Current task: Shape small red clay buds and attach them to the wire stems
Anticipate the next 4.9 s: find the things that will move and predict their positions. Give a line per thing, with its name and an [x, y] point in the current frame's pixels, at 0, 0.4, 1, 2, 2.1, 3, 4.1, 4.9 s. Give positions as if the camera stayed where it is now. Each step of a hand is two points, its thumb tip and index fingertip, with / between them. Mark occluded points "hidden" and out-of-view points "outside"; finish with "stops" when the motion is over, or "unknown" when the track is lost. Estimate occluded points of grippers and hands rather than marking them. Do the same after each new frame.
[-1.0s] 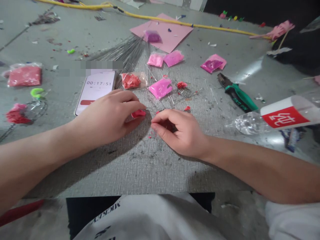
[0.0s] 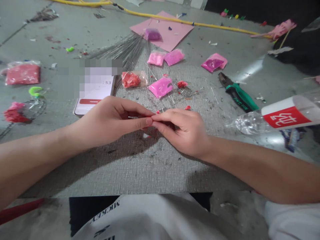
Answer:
left hand: [154, 124]/[157, 121] [146, 120]/[150, 119] [146, 118]/[152, 115] [154, 125]/[151, 136] [153, 125]/[150, 136] [147, 127]/[149, 129] [147, 137]/[147, 142] [149, 123]/[149, 123]
right hand: [155, 125]/[151, 123] [156, 121]/[158, 122] [157, 121]/[152, 121] [156, 132]/[144, 126] [157, 131]/[144, 126] [148, 135]/[156, 126] [151, 124]/[160, 119] [162, 109]/[166, 115]

